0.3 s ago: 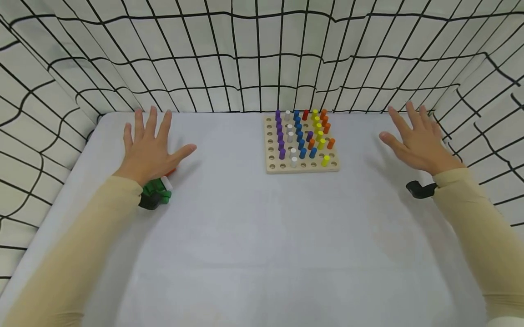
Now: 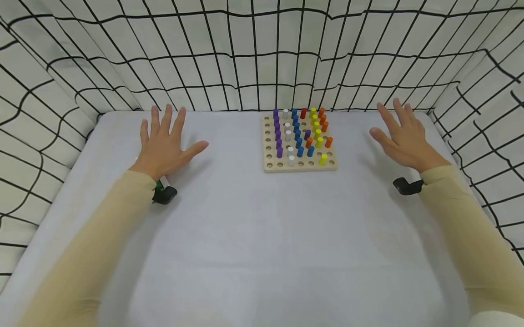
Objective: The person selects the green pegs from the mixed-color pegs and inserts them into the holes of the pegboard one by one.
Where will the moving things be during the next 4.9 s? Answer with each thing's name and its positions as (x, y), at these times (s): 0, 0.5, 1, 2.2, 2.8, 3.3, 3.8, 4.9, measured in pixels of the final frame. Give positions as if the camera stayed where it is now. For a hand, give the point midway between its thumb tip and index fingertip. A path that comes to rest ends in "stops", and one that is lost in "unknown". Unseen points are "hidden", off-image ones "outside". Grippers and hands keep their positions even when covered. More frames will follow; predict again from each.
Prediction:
wooden pegboard with colored pegs: (299, 143) (299, 143) (299, 143) (299, 143) (299, 143) (299, 144) (297, 151) (293, 190)
left hand: (187, 125) (211, 127) unknown
right hand: (363, 116) (348, 111) (333, 113) (313, 127) (314, 128) (314, 130) (314, 137) (315, 172)

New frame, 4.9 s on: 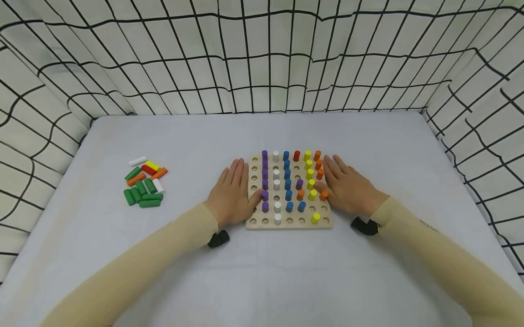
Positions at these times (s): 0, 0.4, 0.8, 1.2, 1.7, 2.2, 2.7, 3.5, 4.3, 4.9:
left hand: (245, 177) (244, 183) (236, 180) (222, 171) (201, 162) (186, 156) (157, 146) (121, 158) (123, 168) (123, 170)
right hand: (309, 173) (310, 178) (319, 172) (318, 182) (314, 191) stops

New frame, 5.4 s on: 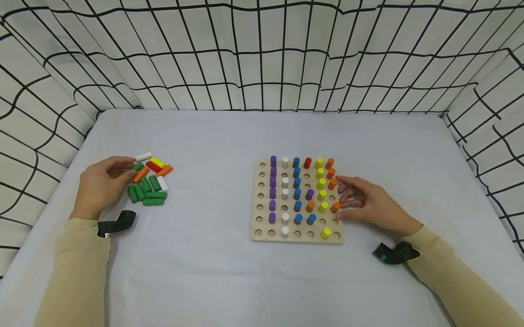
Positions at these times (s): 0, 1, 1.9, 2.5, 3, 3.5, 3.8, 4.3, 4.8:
green peg: (138, 167) (138, 160) (155, 156) (189, 156) (212, 159) (231, 161) (242, 163) (255, 161) (261, 161)
left hand: (128, 166) (132, 159) (150, 155) (181, 156) (203, 160) (223, 163) (233, 163) (247, 161) (252, 161)

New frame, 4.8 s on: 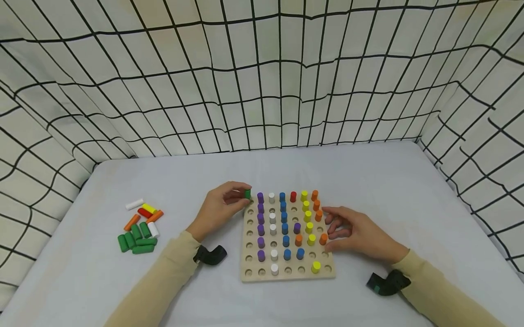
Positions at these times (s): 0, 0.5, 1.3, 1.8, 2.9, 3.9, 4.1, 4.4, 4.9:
left hand: (240, 195) (242, 195) (243, 198) (238, 198) (188, 204) (150, 221) (145, 227) (134, 225) (109, 222)

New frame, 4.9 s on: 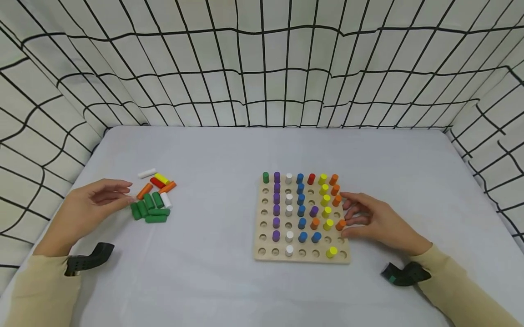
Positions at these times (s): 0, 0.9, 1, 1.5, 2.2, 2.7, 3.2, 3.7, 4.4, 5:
green peg: (136, 211) (136, 210) (136, 209) (137, 209) (130, 205) (129, 199) (131, 195) (132, 192) (147, 191) (171, 188)
left hand: (123, 193) (131, 207) (131, 207) (133, 206) (128, 202) (127, 198) (130, 194) (130, 191) (141, 190) (165, 188)

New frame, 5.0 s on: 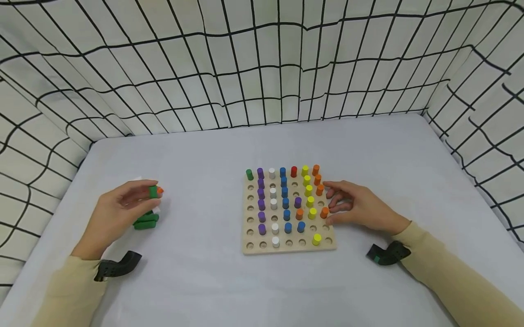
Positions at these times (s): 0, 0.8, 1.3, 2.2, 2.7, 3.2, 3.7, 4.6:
green peg: (154, 193) (201, 188) (216, 188) (233, 181) (244, 179) (246, 179) (247, 178) (248, 183)
left hand: (150, 193) (196, 189) (210, 190) (226, 182) (237, 180) stops

